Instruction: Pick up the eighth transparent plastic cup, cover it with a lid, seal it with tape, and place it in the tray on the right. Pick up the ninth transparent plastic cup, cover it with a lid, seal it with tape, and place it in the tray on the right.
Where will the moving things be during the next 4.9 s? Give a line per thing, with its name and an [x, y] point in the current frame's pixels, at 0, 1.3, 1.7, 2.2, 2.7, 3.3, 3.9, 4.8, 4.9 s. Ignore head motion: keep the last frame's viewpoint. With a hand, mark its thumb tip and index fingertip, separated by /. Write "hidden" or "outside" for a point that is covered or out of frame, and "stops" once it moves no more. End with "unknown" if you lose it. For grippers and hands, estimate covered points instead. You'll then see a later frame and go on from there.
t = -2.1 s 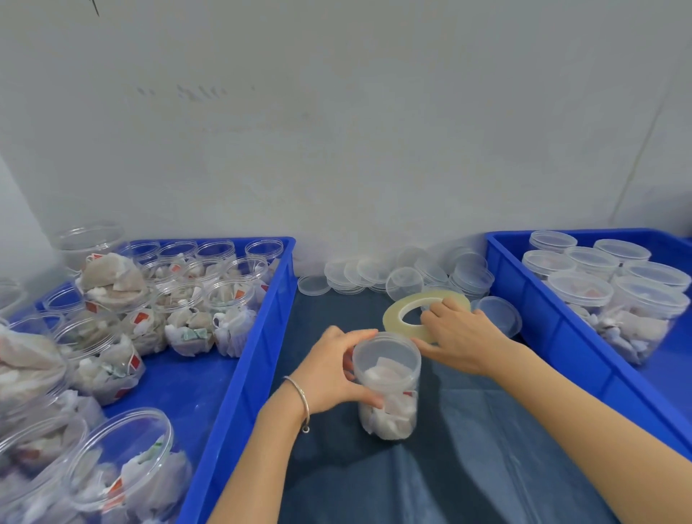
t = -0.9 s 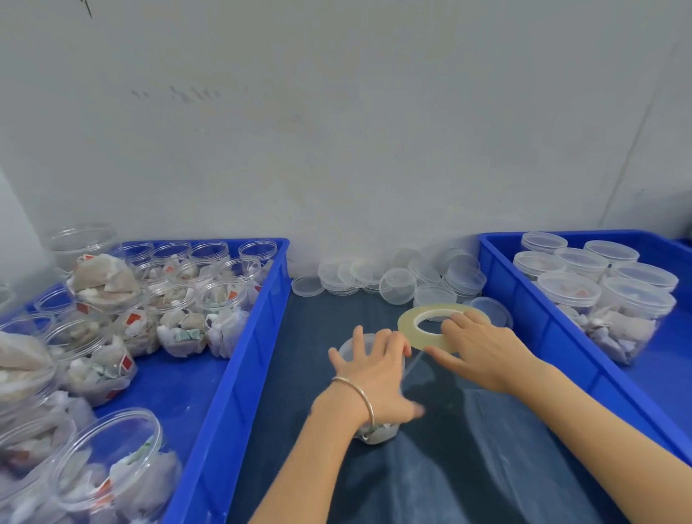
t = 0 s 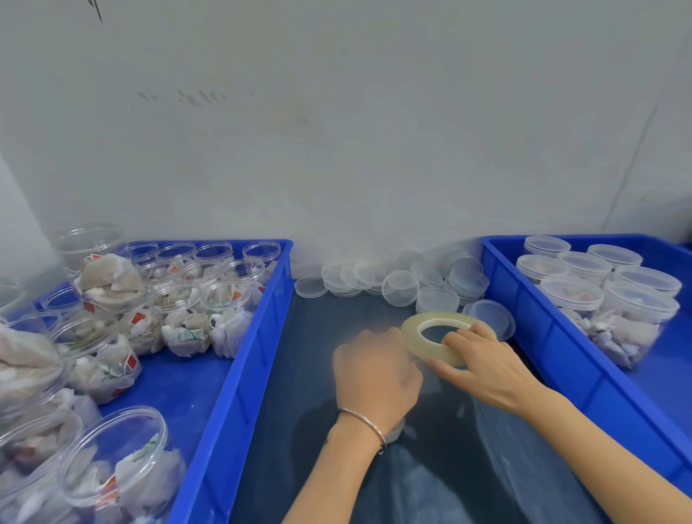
clear plastic cup of white sachets: [382, 394] [380, 392] [355, 365] [350, 350] [621, 287] [584, 317] [566, 299] stops
yellowish roll of clear tape: [448, 337] [463, 339] [463, 386] [432, 385] stops
left hand: [415, 373]/[403, 360] [414, 361]/[405, 352] [381, 333]/[375, 324] [386, 347]/[389, 316] unknown
right hand: [423, 358]/[452, 364] [423, 358]/[464, 380] [430, 409]/[469, 429] [410, 398]/[425, 343] [603, 307]/[657, 270] [595, 336]/[581, 336] [593, 321]/[575, 316] [211, 363]/[200, 331] [208, 367]/[196, 342]

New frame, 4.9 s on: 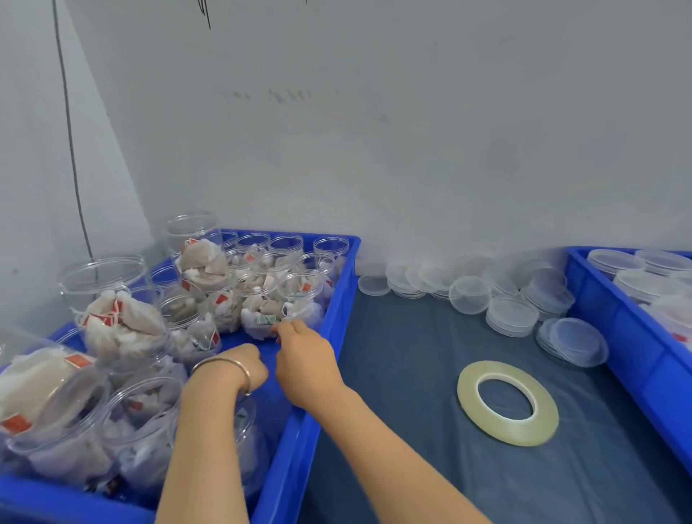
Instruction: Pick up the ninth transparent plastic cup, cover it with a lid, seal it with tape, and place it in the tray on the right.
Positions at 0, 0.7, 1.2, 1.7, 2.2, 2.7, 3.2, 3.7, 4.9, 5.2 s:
clear plastic cup of white sachets: [227, 445] [222, 448] [303, 314] [426, 385] [453, 380] [458, 386] [459, 386] [455, 387] [458, 399] [458, 404]
round translucent plastic lid: [577, 338] [577, 338] [577, 338] [577, 338] [577, 338] [570, 346] [563, 346] [469, 348] [454, 367] [457, 371]
left hand: [252, 368]/[258, 367] [222, 409]/[247, 404] [289, 263]/[300, 260] [431, 344]/[424, 317] [483, 414]/[445, 366] [486, 420]/[445, 368] [486, 420]/[445, 369] [485, 419]/[447, 375] [450, 361]/[430, 334] [480, 427]/[464, 375]
right hand: [287, 352]/[277, 327] [280, 347]/[269, 332] [309, 353]/[310, 286] [399, 422]/[420, 367] [551, 366]/[581, 334] [546, 378]/[564, 334] [541, 360]/[561, 344] [449, 359]/[435, 317] [416, 383]/[413, 342] [426, 383]/[419, 375]

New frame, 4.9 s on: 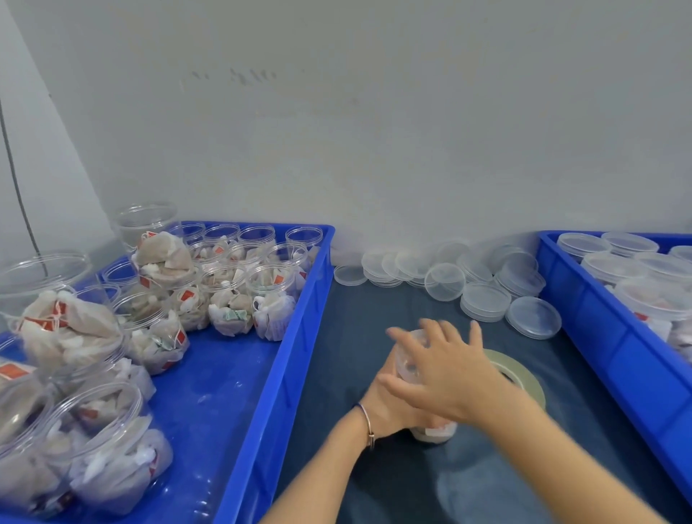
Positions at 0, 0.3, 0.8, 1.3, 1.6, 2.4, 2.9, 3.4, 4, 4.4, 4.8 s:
yellowish roll of clear tape: [501, 386] [501, 386] [502, 390] [559, 435] [557, 432] [553, 420] [559, 428] [592, 397] [566, 395] [560, 395] [560, 388]
round translucent plastic lid: [426, 357] [429, 360] [434, 355] [442, 357] stops
left hand: [422, 350]/[403, 323] [453, 415]/[437, 363] [469, 421]/[426, 357] [444, 356]/[437, 326] [543, 408]/[509, 340] [509, 404]/[522, 423] [515, 391]/[501, 403] [411, 390]/[413, 383] [404, 391]/[408, 397] [406, 385]/[409, 390] [412, 374]/[406, 337]
right hand: [387, 374]/[385, 333] [397, 375]/[391, 366] [470, 362]/[463, 346] [548, 414]/[576, 452] [542, 443]/[561, 475] [520, 441]/[556, 466] [526, 459]/[523, 431] [510, 399]/[495, 350] [496, 374]/[475, 354] [486, 380]/[473, 358] [494, 368]/[476, 359]

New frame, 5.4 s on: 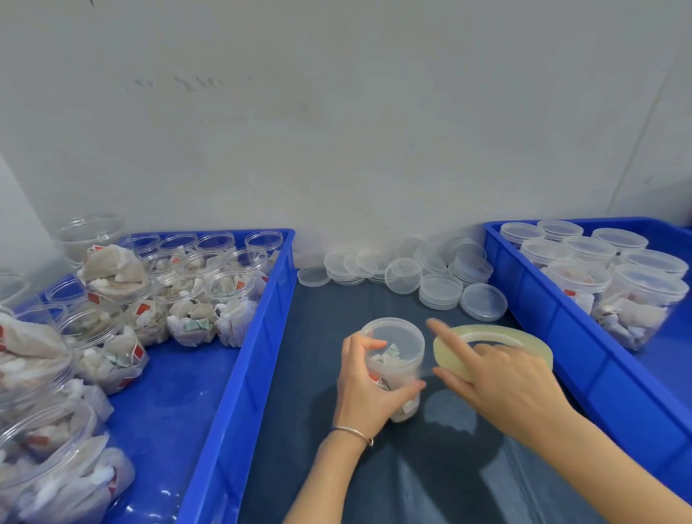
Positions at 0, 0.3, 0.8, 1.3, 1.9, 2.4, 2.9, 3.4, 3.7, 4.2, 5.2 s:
clear plastic cup of white sachets: [393, 371] [395, 371] [392, 377] [391, 380] [390, 381] [378, 374] [381, 380] [376, 383] [376, 379] [377, 379] [373, 367]
yellowish roll of clear tape: [493, 352] [487, 354] [521, 422] [537, 338] [461, 295] [433, 304] [471, 304] [439, 313] [421, 314] stops
round translucent plastic lid: [393, 342] [394, 342] [391, 350] [390, 353] [389, 352] [376, 344] [377, 350] [374, 353] [373, 349] [374, 350] [370, 338]
left hand: [426, 392]/[390, 349] [421, 389]/[387, 346] [407, 402]/[378, 353] [400, 407]/[375, 356] [399, 408]/[375, 357] [370, 381]/[381, 338] [409, 374]/[384, 337] [365, 391]/[401, 344] [360, 374]/[409, 342] [407, 361]/[399, 325] [401, 334]/[393, 324]
right hand: [433, 367]/[443, 325] [478, 379]/[504, 378] [537, 387]/[550, 429] [529, 366]/[567, 367] [435, 318]/[467, 319] [416, 329]/[446, 327] [462, 343]/[490, 335] [419, 333]/[450, 333] [399, 332]/[434, 336] [409, 337]/[431, 338] [401, 331]/[419, 334]

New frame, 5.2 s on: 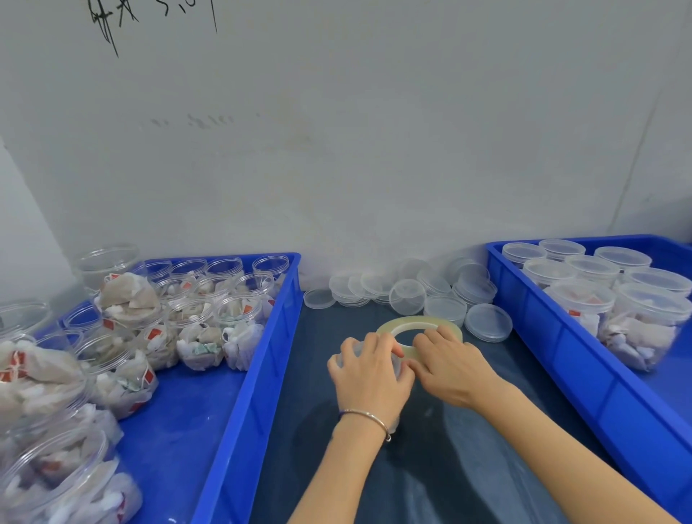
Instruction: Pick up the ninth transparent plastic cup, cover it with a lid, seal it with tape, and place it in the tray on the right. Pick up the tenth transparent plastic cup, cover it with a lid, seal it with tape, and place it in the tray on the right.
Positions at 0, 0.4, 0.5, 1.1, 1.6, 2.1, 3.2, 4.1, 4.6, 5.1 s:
clear plastic cup of white sachets: [375, 391] [376, 395] [374, 393] [373, 386] [357, 371] [386, 353] [625, 334] [607, 332] stops
clear plastic cup of white sachets: [240, 332] [240, 332] [240, 332] [240, 332] [240, 332] [240, 332] [240, 332] [226, 321] [234, 325] [215, 292]
yellowish roll of clear tape: [419, 337] [429, 340] [428, 340] [452, 356] [459, 387] [437, 380] stops
round translucent plastic lid: [372, 361] [372, 359] [372, 358] [373, 356] [357, 339] [386, 336] [627, 316] [609, 320] stops
left hand: [403, 357]/[395, 347] [410, 361]/[397, 351] [411, 363]/[398, 353] [400, 360]/[396, 354] [386, 343]/[380, 335] [407, 356]/[418, 323] unknown
right hand: [403, 354]/[422, 357] [410, 356]/[430, 361] [410, 357]/[429, 361] [411, 356]/[431, 362] [427, 389]/[443, 397] [390, 387]/[404, 314] [615, 340]/[622, 349] [234, 333]/[235, 294] [225, 361]/[230, 319] [227, 326]/[240, 265]

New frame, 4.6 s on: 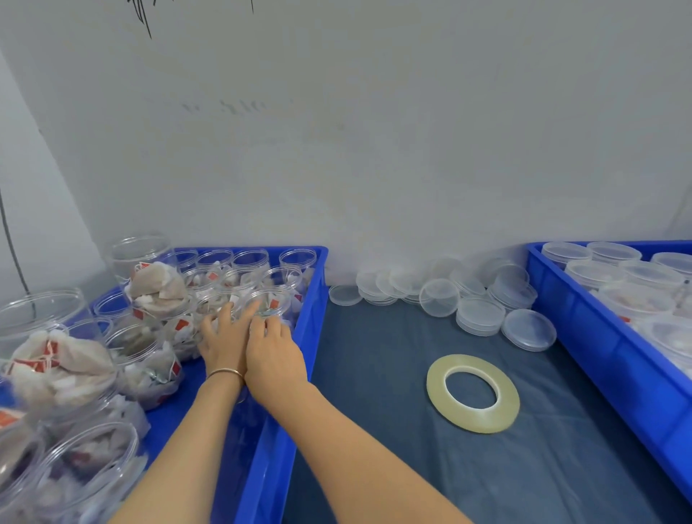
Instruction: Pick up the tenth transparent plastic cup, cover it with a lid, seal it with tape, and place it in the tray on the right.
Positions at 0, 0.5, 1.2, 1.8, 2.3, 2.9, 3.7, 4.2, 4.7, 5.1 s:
clear plastic cup of white sachets: [263, 320] [247, 286] [409, 382] [420, 380] [419, 381] [419, 380] [451, 415] [453, 423] [445, 418] [452, 426]
round translucent plastic lid: [529, 328] [529, 328] [529, 328] [529, 328] [530, 329] [511, 327] [459, 380] [463, 390] [450, 384] [461, 393]
left hand: [257, 326]/[253, 302] [256, 284]/[253, 281] [428, 385]/[407, 350] [446, 394]/[409, 362] [446, 396]/[410, 361] [446, 397]/[410, 360] [478, 434]/[464, 368] [478, 442]/[451, 381] [463, 409]/[452, 356] [479, 409]/[469, 379]
right hand: [255, 359]/[261, 314] [261, 323]/[275, 259] [394, 410]/[410, 358] [518, 349]/[529, 325] [522, 357]/[533, 323] [509, 353]/[498, 334] [423, 394]/[423, 336] [449, 410]/[416, 366] [413, 397]/[444, 359] [429, 404]/[414, 389]

